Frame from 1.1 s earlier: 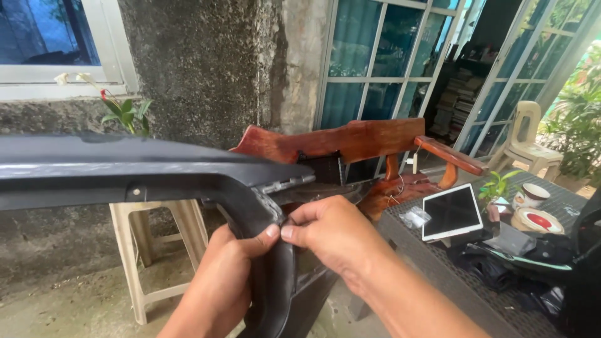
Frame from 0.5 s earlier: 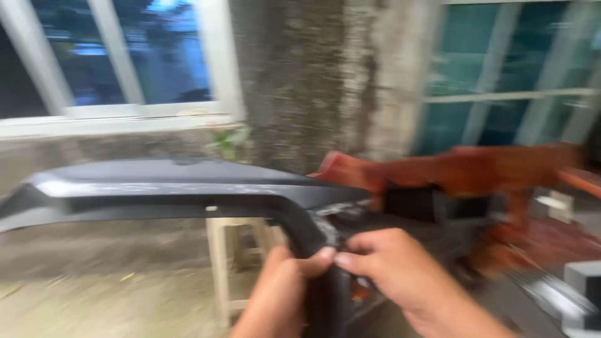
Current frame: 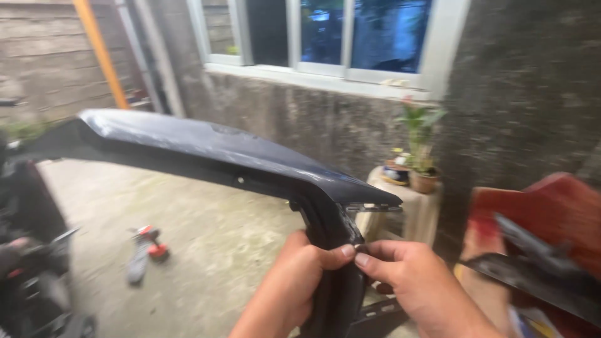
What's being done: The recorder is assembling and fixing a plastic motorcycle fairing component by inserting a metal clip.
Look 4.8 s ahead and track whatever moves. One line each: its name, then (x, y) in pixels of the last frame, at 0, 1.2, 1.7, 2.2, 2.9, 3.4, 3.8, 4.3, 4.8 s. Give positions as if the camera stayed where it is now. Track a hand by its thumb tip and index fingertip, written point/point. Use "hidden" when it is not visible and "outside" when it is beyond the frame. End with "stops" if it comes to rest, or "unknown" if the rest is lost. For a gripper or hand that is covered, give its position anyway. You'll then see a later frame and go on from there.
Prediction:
dark gray plastic motorcycle fairing: (300, 188) outside outside outside outside outside (152, 250) (311, 226) (578, 337)
small metal clip: hidden hidden outside outside outside (26, 245) (110, 247) (237, 251) (405, 299)
left hand: (348, 247)/(349, 243) (12, 185)/(11, 191) outside outside outside (28, 272)/(31, 302) (120, 271)/(127, 300) (250, 260)/(249, 284) outside
right hand: (357, 256)/(353, 263) (29, 191)/(23, 205) outside outside outside (20, 223)/(23, 239) (107, 225)/(108, 244) (227, 243)/(235, 261) outside

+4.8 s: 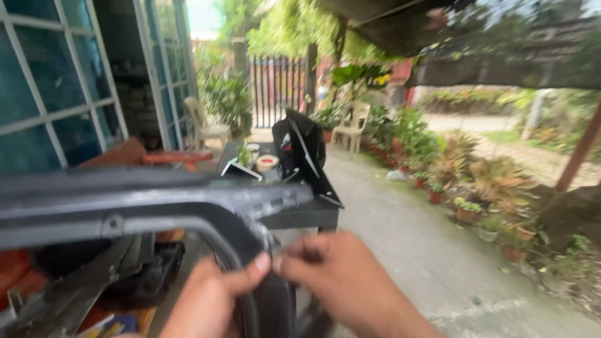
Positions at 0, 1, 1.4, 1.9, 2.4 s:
dark gray plastic motorcycle fairing: (207, 211) (156, 102) (164, 101) (170, 102) (171, 108)
small metal clip: (223, 295) (205, 120) (197, 109) (198, 116) (198, 121)
small gray plastic bag: hidden hidden (265, 183) (266, 181) (260, 172)
left hand: (263, 253)/(270, 250) (200, 119)/(202, 118) (191, 108)/(195, 112) (194, 114)/(196, 121) (194, 118)/(197, 125)
right hand: (283, 267)/(281, 267) (274, 143)/(274, 148) (270, 176)/(269, 175) (281, 172)/(274, 176) (271, 164)/(267, 165)

